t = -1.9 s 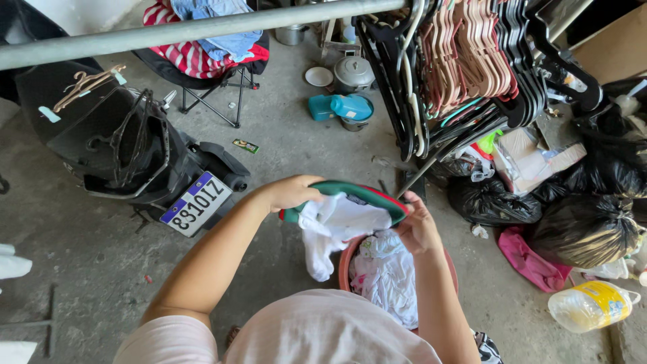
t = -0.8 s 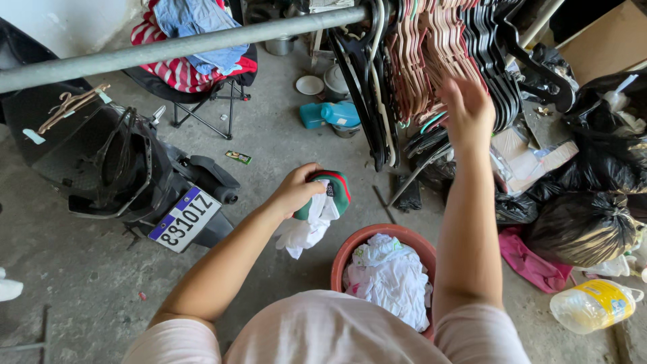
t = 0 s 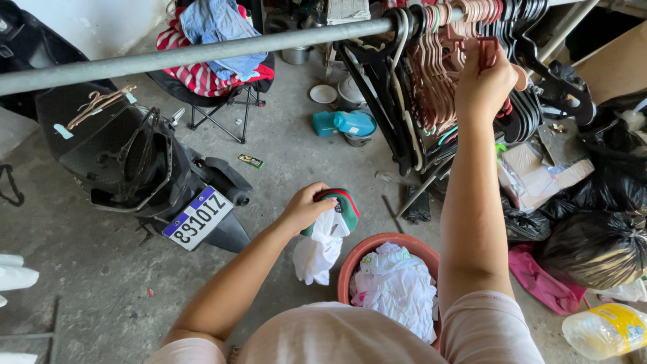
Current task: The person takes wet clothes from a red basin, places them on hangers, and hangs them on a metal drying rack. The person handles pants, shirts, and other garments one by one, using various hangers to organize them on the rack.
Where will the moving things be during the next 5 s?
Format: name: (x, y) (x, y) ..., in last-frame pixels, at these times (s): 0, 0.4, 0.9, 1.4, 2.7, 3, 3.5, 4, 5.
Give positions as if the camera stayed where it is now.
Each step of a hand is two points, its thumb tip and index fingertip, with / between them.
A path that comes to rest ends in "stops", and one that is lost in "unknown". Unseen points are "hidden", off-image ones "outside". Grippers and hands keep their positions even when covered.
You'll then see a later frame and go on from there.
white polo shirt with green and red collar: (326, 235) (317, 233) (319, 226) (319, 234) (300, 214) (297, 212) (309, 231) (309, 229) (298, 238)
coral pink hanger: (488, 53) (474, 74) (445, 216) (364, 259) (303, 190) (303, 192) (297, 192) (304, 200) (310, 207)
left hand: (335, 202)/(333, 198) (328, 207)/(326, 202) (326, 185)/(328, 180) (350, 221)/(356, 212) (263, 182)/(269, 175) (260, 190)/(263, 186) (274, 187)/(263, 184) (279, 194)/(270, 189) (259, 198)/(269, 202)
right hand: (471, 39)/(474, 55) (455, 73)/(453, 86) (470, 193)/(456, 196) (333, 208)/(321, 220) (357, 204)/(362, 198) (364, 180)/(354, 185) (361, 192)/(359, 184) (361, 190)/(355, 191) (370, 207)/(368, 202)

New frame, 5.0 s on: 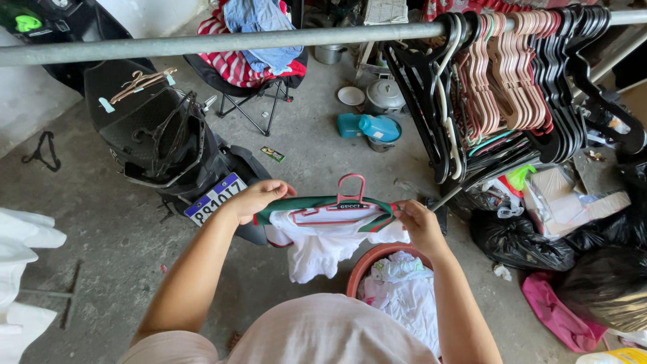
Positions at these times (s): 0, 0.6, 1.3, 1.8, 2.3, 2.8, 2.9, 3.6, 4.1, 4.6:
white polo shirt with green and red collar: (326, 235) (331, 213) (279, 158) (264, 161) (260, 152) stops
coral pink hanger: (342, 205) (337, 161) (265, 81) (258, 78) stops
small white garment with green print: hidden hidden hidden hidden (421, 260) (421, 260) (423, 259) (454, 263) (423, 245) (388, 244)
left hand: (289, 191)/(297, 196) (310, 160)/(306, 147) (275, 124)/(260, 99) (280, 195)/(283, 186) (322, 299)/(326, 286) (375, 298)/(382, 287) (379, 293)/(385, 283) (431, 247)/(433, 239) (397, 229)/(396, 226) (393, 217)/(395, 213)
right hand: (396, 213)/(395, 208) (378, 194)/(380, 189) (287, 141)/(291, 122) (276, 246)/(287, 231) (379, 311)/(395, 304) (392, 284)/(404, 270) (395, 272)/(406, 266) (455, 256)/(459, 246) (431, 243)/(426, 230) (489, 131)/(498, 107)

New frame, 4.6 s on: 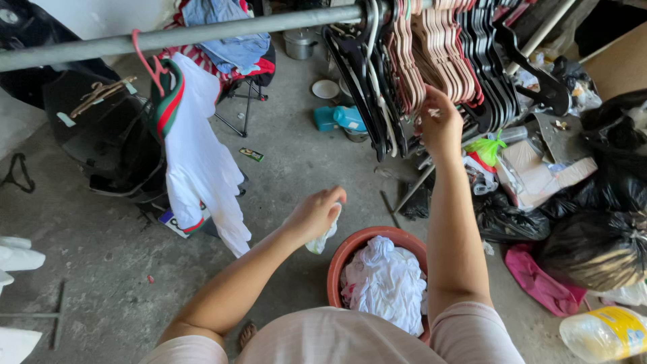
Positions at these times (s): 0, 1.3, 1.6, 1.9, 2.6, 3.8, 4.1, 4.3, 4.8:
small white garment with green print: (323, 233) (327, 227) (325, 215) (326, 223) (325, 203) (392, 267) (396, 268) (438, 276) (421, 262)
beige plastic hanger: hidden hidden hidden (438, 60) (423, 126) (434, 200) (465, 228) (453, 255) (440, 255)
left hand: (338, 206)/(339, 202) (316, 212)/(318, 209) (315, 210)/(318, 208) (319, 209)/(320, 207) (313, 208)/(326, 187) (423, 228)/(416, 241) (421, 235)/(412, 232) (416, 244)/(412, 240) (402, 234)/(399, 230)
right hand: (422, 113)/(427, 89) (438, 80)/(445, 73) (433, 100)/(433, 91) (430, 94)/(441, 93) (431, 113)/(436, 116) (410, 275)/(422, 265) (415, 293)/(415, 285) (432, 306)/(456, 287) (458, 304)/(467, 302)

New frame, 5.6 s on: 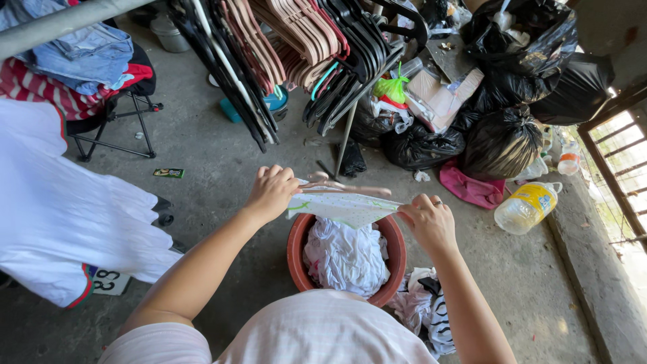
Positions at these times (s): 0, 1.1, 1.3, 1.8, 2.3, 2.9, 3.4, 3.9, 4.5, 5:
small white garment with green print: (344, 207) (315, 204) (303, 205) (181, 188) (51, 144) (88, 139) stops
beige plastic hanger: (334, 187) (315, 185) (300, 186) (178, 167) (18, 120) hidden hidden hidden (21, 97) (21, 97)
small white camisole: hidden hidden hidden hidden hidden (325, 211) (329, 214) (332, 207) (331, 209) (358, 244)
left hand: (300, 190)/(296, 188) (274, 191)/(270, 178) (266, 206)/(272, 189) (167, 180)/(135, 149) (170, 211)/(142, 190) (306, 264)/(313, 252) (316, 265)/(321, 258) (324, 224)/(319, 199) (302, 230)/(298, 225) (343, 216)/(338, 204)
right hand: (399, 215)/(401, 211) (349, 201)/(349, 192) (330, 199)/(330, 188) (217, 185)/(206, 169) (85, 176)/(34, 148) (342, 252)/(344, 237) (324, 240)/(327, 225) (351, 213)/(351, 206) (400, 194)/(400, 189) (341, 207)/(339, 199)

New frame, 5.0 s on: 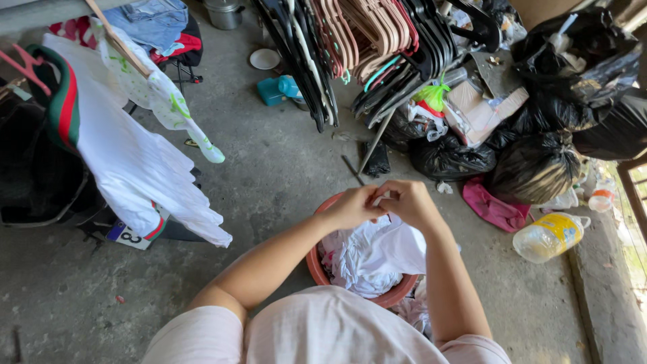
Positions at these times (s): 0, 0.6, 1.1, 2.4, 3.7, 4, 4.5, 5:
small white camisole: (402, 243) (338, 211) (306, 217) (314, 161) (342, 205) (355, 225) (313, 218) (314, 233)
beige plastic hanger: hidden hidden hidden (350, 10) (413, 155) (408, 141) (355, 231) (349, 229)
left hand: (385, 213)/(380, 200) (298, 183)/(297, 186) (264, 212)/(259, 220) (276, 166)/(277, 154) (283, 158)/(293, 158) (298, 183)/(306, 185) (320, 187)/(329, 171) (313, 200)/(323, 183)
right hand: (382, 204)/(381, 195) (391, 216)/(385, 208) (362, 220)/(362, 220) (357, 58)/(354, 51) (462, 142)/(448, 142) (479, 154)/(461, 153) (320, 178)/(317, 191) (314, 172)/(311, 183)

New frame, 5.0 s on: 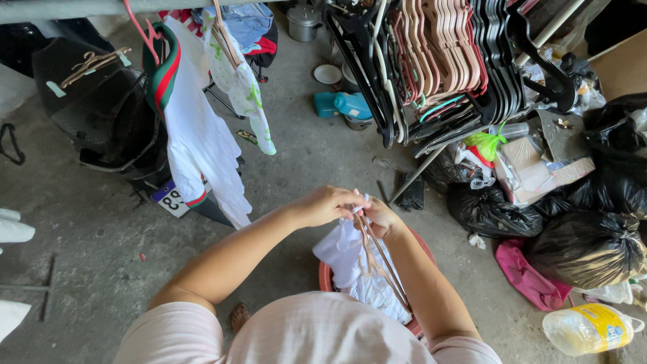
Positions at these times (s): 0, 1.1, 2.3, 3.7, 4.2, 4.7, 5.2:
white polo shirt with green and red collar: (198, 126) (198, 126) (198, 126) (198, 126) (205, 155) (217, 163) (179, 185)
coral pink hanger: (151, 42) (151, 42) (151, 42) (151, 42) (174, 67) (184, 71) (134, 73)
small white garment with green print: (241, 86) (241, 86) (241, 86) (241, 86) (241, 86) (241, 86) (159, 137)
beige plastic hanger: (224, 38) (224, 38) (224, 38) (224, 38) (224, 38) (224, 38) (124, 71)
small white camisole: (344, 248) (327, 214) (300, 236) (283, 217) (302, 181) (262, 165) (160, 222)
beige plastic hanger: (376, 255) (330, 192) (310, 188) (311, 162) (348, 122) (236, 61) (117, 72)
left hand: (351, 216)/(365, 203) (278, 182)/(280, 177) (270, 193)/(273, 188) (264, 167)/(264, 151) (178, 132)/(151, 99) (191, 139)/(172, 105) (135, 142)/(113, 110)
right hand: (357, 190)/(351, 200) (405, 201)/(401, 196) (354, 194)/(356, 179) (351, 194)/(353, 189) (398, 161)/(406, 163) (261, 97)/(263, 95) (142, 125)/(143, 113)

